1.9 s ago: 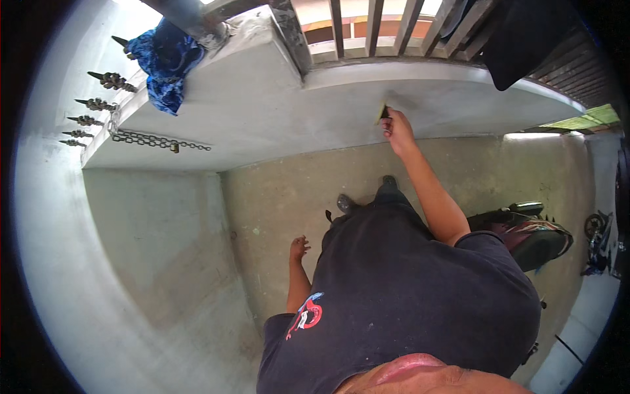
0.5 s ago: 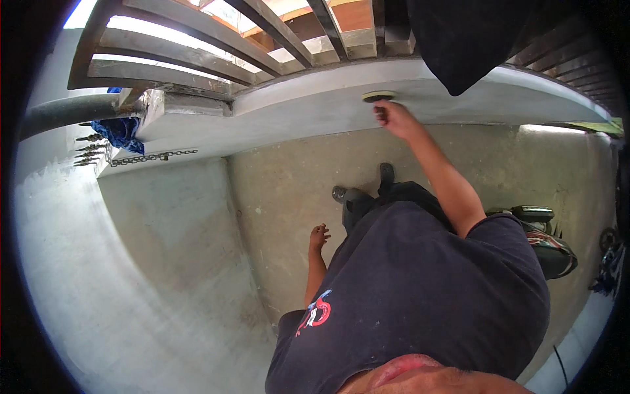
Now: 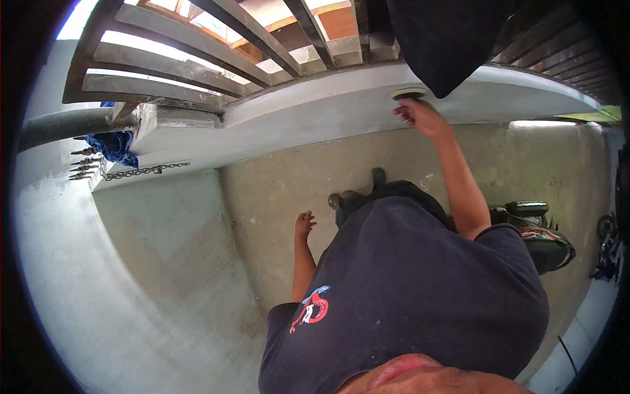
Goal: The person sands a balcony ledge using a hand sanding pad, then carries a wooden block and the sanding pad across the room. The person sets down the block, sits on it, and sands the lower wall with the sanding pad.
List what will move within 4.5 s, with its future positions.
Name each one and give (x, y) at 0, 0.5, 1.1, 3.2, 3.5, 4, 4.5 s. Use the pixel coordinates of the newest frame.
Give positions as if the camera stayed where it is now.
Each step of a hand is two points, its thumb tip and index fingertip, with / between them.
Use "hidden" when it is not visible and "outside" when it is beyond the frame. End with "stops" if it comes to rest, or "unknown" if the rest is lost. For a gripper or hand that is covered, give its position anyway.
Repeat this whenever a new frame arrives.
round yellow and black sanding pad: (408, 95) (341, 109) (396, 108) (385, 109) (382, 120) (448, 108) (365, 111)
left hand: (309, 210)/(310, 213) (319, 220)/(319, 224) (313, 224)/(314, 227) (312, 219)/(312, 222) (312, 222)/(312, 224) (315, 226)/(316, 228) (318, 227)/(319, 230)
right hand: (402, 101)/(398, 103) (333, 118)/(332, 117) (387, 110)/(385, 115) (381, 114)/(383, 114) (384, 127)/(387, 123) (441, 116)/(442, 118) (358, 117)/(359, 119)

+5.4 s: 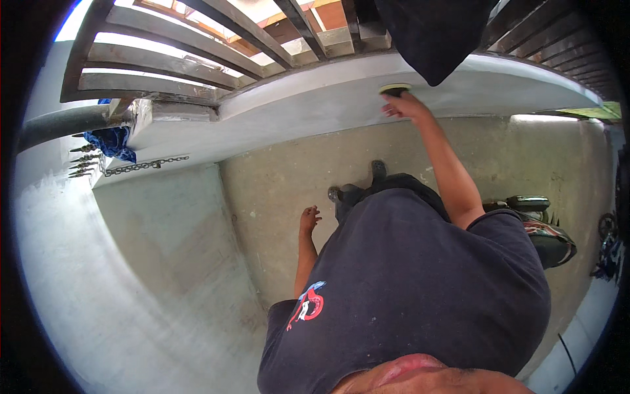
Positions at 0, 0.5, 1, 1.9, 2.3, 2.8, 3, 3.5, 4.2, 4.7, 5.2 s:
round yellow and black sanding pad: (395, 90) (339, 110) (323, 143) (208, 153) (208, 138) (207, 137) (214, 132) (207, 138) (210, 138) (211, 139) (196, 140)
left hand: (315, 205)/(316, 208) (318, 177)/(320, 177) (318, 154)/(329, 149) (206, 160)/(212, 159) (206, 143)/(211, 146) (203, 141)/(209, 142) (207, 139)/(215, 139) (201, 143)/(210, 143) (202, 143)/(211, 142) (205, 142)/(215, 142) (190, 145)/(200, 145)
right hand: (380, 97)/(382, 98) (335, 120)/(333, 122) (324, 158)/(320, 155) (234, 22)/(251, 2) outside outside outside outside outside outside (144, 120)/(149, 91)

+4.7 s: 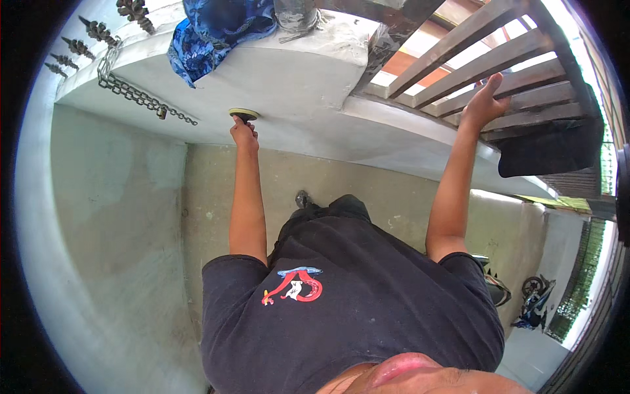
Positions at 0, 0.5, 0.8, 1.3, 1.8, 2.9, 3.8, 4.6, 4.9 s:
round yellow and black sanding pad: (244, 115) (227, 108) (231, 109) (231, 110) (224, 113) (251, 112) (251, 115) (176, 91) (163, 92)
left hand: (235, 115)/(247, 122) (218, 109)/(229, 115) (221, 111)/(232, 114) (221, 113)/(232, 116) (214, 114)/(224, 118) (238, 113)/(246, 121) (240, 117)/(246, 123) (169, 96)/(166, 99) (160, 94)/(158, 99)
right hand: (497, 73)/(502, 77) (466, 98)/(480, 83) (336, 84)/(357, 67) (349, 88)/(362, 62) (348, 85)/(357, 64) (346, 69)/(351, 62) (339, 69)/(345, 64) stops

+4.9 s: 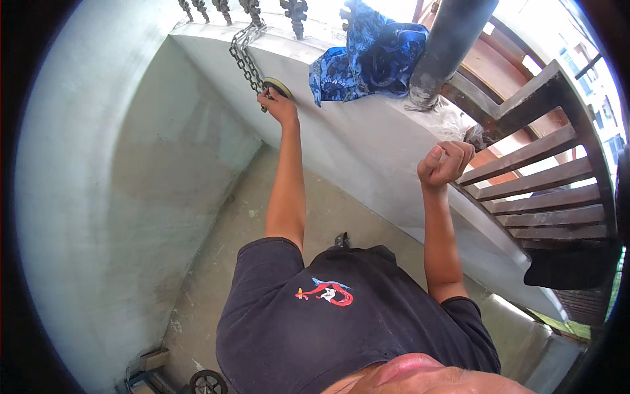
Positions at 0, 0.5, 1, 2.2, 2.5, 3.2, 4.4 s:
round yellow and black sanding pad: (278, 90) (276, 87) (289, 90) (292, 56) (287, 53) (297, 56) (272, 51)
left hand: (275, 90)/(270, 93) (273, 86)/(270, 90) (279, 89)/(275, 90) (291, 53)/(288, 49) (284, 49)/(282, 47) (285, 45)/(286, 45) (277, 44)/(279, 43)

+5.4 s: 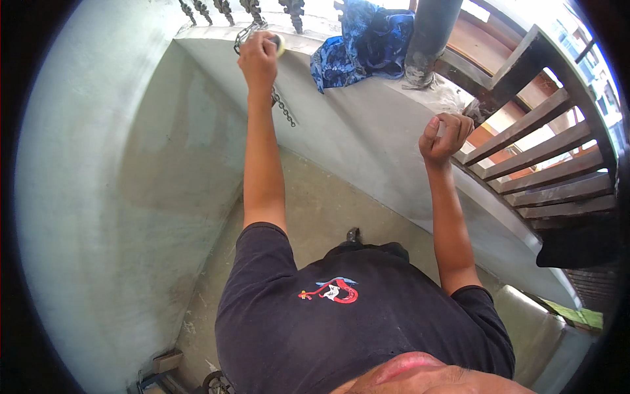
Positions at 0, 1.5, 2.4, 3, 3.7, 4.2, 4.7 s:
round yellow and black sanding pad: (275, 45) (287, 82) (296, 87) (336, 132) (383, 155) stops
left hand: (271, 41)/(274, 37) (282, 81)/(274, 78) (295, 88)/(288, 83) (330, 134)/(322, 130) (379, 158)/(372, 156) (385, 159)/(379, 161) (388, 158)/(381, 160)
right hand: (432, 117)/(437, 117) (431, 120)/(435, 123) (432, 119)/(436, 120) (446, 130)/(452, 131) (437, 105)/(441, 111) (439, 110)/(441, 117) (435, 112)/(439, 119)

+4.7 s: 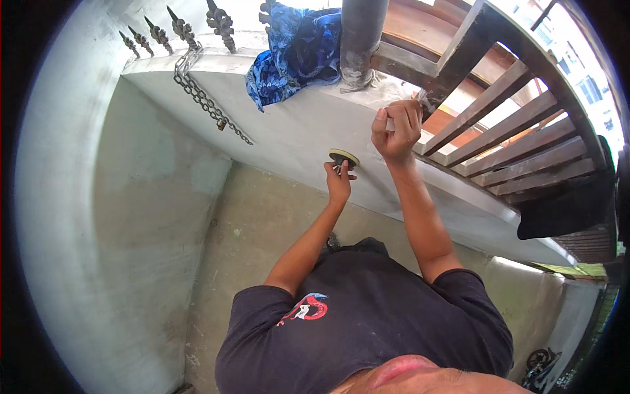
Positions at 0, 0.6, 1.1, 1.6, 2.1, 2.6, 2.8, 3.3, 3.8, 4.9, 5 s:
round yellow and black sanding pad: (344, 158) (345, 157) (344, 151) (294, 133) (309, 141) (297, 137) (284, 130) (233, 102) (240, 98) (278, 117) (296, 126)
left hand: (346, 161)/(339, 164) (346, 160)/(340, 164) (345, 154)/(339, 159) (295, 137)/(292, 144) (307, 146)/(303, 146) (292, 140)/(289, 141) (280, 134)/(276, 134) (230, 107)/(224, 106) (234, 102)/(227, 102) (278, 122)/(268, 120) (296, 130)/(286, 127)
right hand: (381, 110)/(386, 116) (379, 104)/(386, 114) (379, 101)/(387, 112) (377, 101)/(387, 114) (379, 103)/(388, 114) (381, 104)/(388, 115) (380, 104)/(388, 114) (380, 102)/(388, 113) (381, 101)/(388, 112) (390, 197)/(393, 195) (396, 220)/(399, 220)

